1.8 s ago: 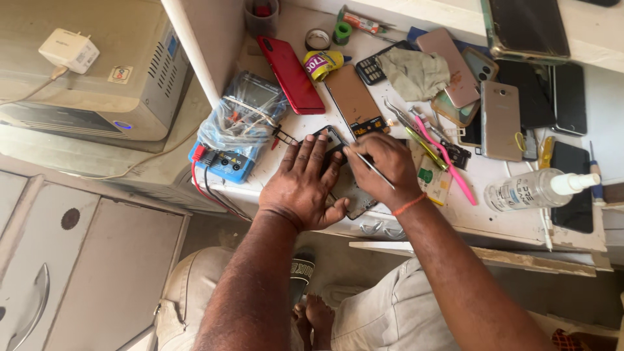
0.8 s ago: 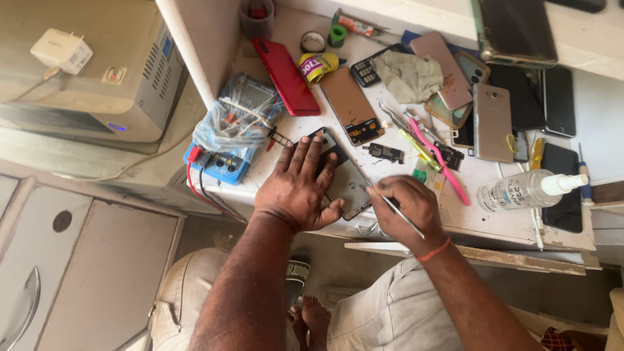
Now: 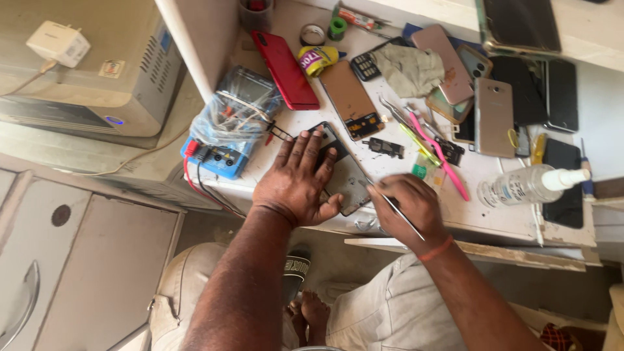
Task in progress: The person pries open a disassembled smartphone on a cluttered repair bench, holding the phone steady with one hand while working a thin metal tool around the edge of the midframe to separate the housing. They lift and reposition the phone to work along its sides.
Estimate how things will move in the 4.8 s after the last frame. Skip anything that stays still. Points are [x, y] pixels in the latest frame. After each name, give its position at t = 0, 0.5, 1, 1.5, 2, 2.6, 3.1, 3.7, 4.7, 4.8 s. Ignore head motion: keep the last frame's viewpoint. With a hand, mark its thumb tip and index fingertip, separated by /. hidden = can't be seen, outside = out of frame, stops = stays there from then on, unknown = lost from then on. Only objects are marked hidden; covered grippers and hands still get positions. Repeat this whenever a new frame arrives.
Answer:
thin metal pry tool: [396, 211] [364, 160] [402, 212] [357, 148] [361, 152] [385, 155] [375, 196] [373, 199] [439, 199] [454, 200]
left hand: [339, 197]/[330, 149] [340, 197]/[331, 148] [340, 196]/[329, 148] [340, 197]/[331, 148] [341, 198]/[332, 148] [338, 199]/[330, 150] [333, 200]/[327, 151] [331, 200]/[327, 150] [344, 211]/[326, 152] [345, 211]/[325, 152]
right hand: [372, 190]/[381, 192] [341, 145]/[350, 146] [373, 190]/[385, 193] [334, 135]/[344, 134] [344, 130]/[343, 122] [372, 122]/[378, 128] [360, 171]/[367, 168] [361, 176]/[367, 172] [453, 180]/[418, 154] [479, 183]/[414, 162]

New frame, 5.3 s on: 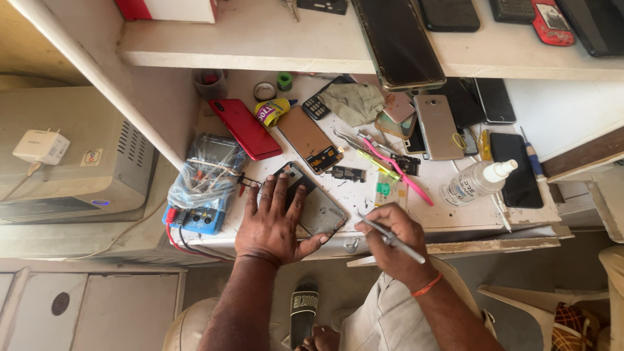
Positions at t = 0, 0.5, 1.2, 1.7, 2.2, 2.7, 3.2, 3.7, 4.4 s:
thin metal pry tool: [392, 239] [381, 245] [374, 245] [370, 248] [370, 251] [366, 245] [356, 233] [344, 216] [318, 182]
left hand: [327, 237]/[298, 184] [318, 228]/[299, 185] [308, 224]/[297, 186] stops
right hand: [367, 227]/[368, 221] [360, 233]/[365, 227] [354, 229]/[358, 225] [353, 233]/[356, 229] [353, 237]/[351, 232] [347, 228]/[348, 225] [339, 216]/[341, 213] [327, 200]/[327, 197] [302, 171]/[304, 170]

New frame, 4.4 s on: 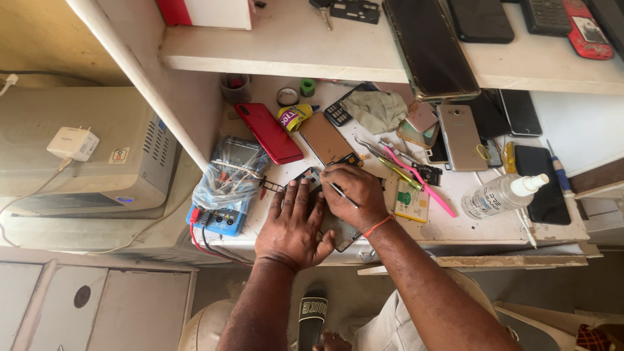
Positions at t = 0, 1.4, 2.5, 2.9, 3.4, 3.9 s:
thin metal pry tool: [339, 190] [343, 148] [343, 146] [349, 170] [320, 174] [333, 171]
right hand: [324, 179]/[326, 178] [324, 160]/[326, 155] [321, 158]/[324, 153] [331, 157]/[327, 143] [318, 167]/[309, 161] [328, 163]/[323, 157]

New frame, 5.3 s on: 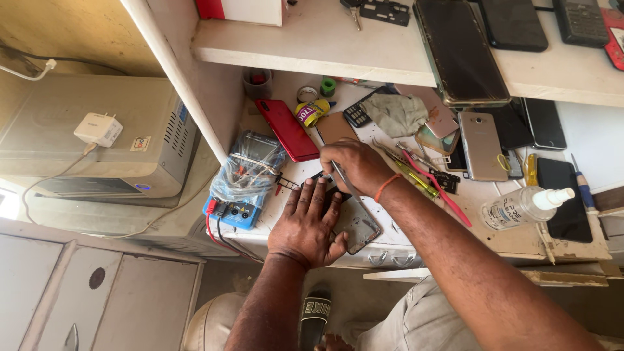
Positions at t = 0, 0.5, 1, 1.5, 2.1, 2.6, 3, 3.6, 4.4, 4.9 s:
disassembled smartphone midframe: [339, 212] [340, 212] [341, 210] [341, 211] [342, 211] [343, 211] [342, 210] [340, 212] [350, 204] [343, 182]
thin metal pry tool: [345, 181] [352, 160] [352, 193] [336, 188] [351, 184] [344, 179] [383, 264] [365, 256] [392, 226] [388, 202]
left hand: [343, 233]/[336, 192] [342, 233]/[336, 192] [343, 233]/[337, 191] [344, 234]/[334, 192] [344, 234]/[337, 193] [344, 233]/[337, 192] [345, 235]/[337, 193] [347, 233]/[333, 192] [345, 227]/[329, 184] [339, 195]/[336, 161]
right hand: [337, 173]/[332, 167] [336, 146]/[335, 146] [342, 172]/[338, 168] [326, 175]/[320, 174] [343, 169]/[342, 165] [336, 165]/[334, 160] [355, 254]/[374, 223] [353, 248]/[370, 226] [383, 233]/[386, 202] [386, 189]/[381, 185]

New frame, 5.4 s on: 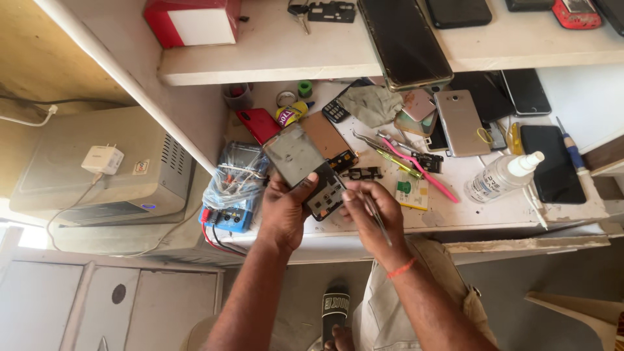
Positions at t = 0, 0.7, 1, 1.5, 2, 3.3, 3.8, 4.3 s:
disassembled smartphone midframe: [305, 172] [290, 186] [296, 183] [290, 177] [298, 172] stops
thin metal pry tool: [376, 216] [402, 209] [378, 213] [395, 209] [384, 210] [373, 212] stops
left hand: [313, 177]/[306, 167] [306, 189]/[317, 190] [322, 190]/[326, 187] [323, 178]/[328, 174] [326, 175]/[337, 172] [338, 180]/[336, 170] stops
right hand: [348, 195]/[347, 188] [385, 172]/[373, 162] [350, 189]/[346, 181] [371, 183]/[364, 162] [357, 191]/[359, 181] [353, 192]/[362, 190] stops

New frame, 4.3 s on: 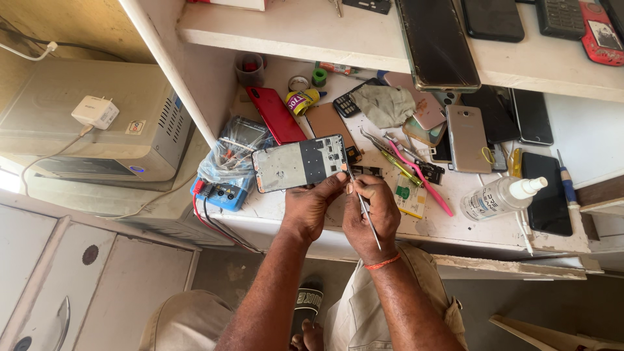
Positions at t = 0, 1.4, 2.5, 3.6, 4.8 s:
disassembled smartphone midframe: [300, 164] [323, 173] [319, 173] [330, 181] [326, 177]
thin metal pry tool: [365, 210] [369, 203] [377, 208] [384, 207] [392, 208]
left hand: [340, 176]/[337, 169] [355, 182]/[352, 173] [351, 182]/[349, 173] [357, 188]/[355, 177] [356, 188]/[356, 180]
right hand: [352, 188]/[358, 185] [366, 175]/[370, 175] [363, 181]/[365, 178] [369, 186]/[372, 184] [382, 184]/[386, 182]

